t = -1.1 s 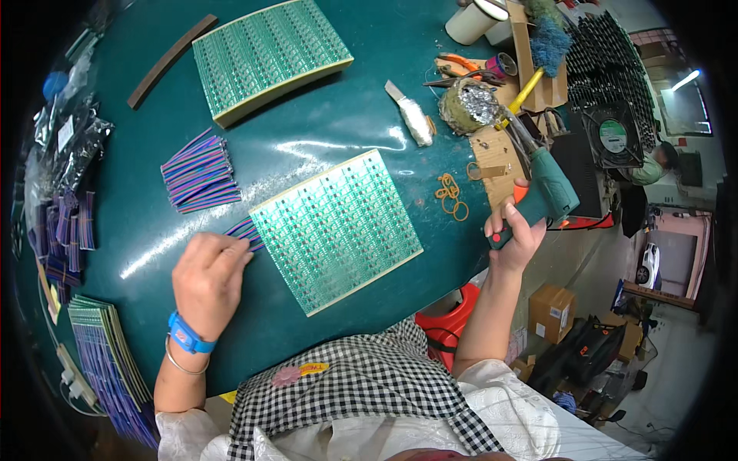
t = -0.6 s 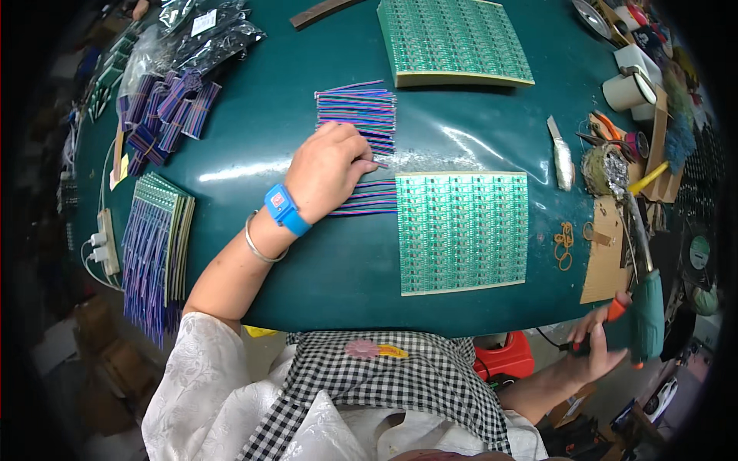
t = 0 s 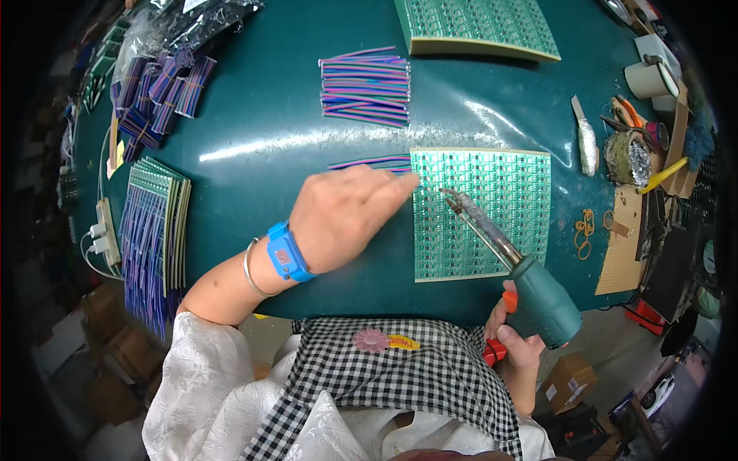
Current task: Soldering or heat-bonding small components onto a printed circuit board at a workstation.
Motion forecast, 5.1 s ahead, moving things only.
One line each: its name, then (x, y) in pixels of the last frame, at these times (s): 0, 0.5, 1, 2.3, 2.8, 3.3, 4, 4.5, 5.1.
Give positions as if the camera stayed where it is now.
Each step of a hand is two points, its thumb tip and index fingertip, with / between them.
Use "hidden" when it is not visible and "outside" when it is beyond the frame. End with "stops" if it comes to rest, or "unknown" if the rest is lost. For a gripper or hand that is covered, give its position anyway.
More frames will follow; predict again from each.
green soldering gun: (533, 288) (518, 292) (515, 286) (525, 274) (532, 273) (524, 276) (531, 278) (538, 277) (555, 274)
left hand: (388, 198)/(408, 183) (387, 209)/(406, 199) (386, 210)/(405, 198) (387, 210)/(407, 199) (388, 210)/(405, 200) (383, 213)/(405, 201) stops
right hand: (495, 331)/(507, 278) (478, 333)/(483, 294) (475, 329)/(481, 308) (487, 321)/(494, 291) (493, 323)/(501, 285) (487, 322)/(496, 298) (490, 327)/(498, 291) (496, 325)/(503, 292) (517, 324)/(521, 275)

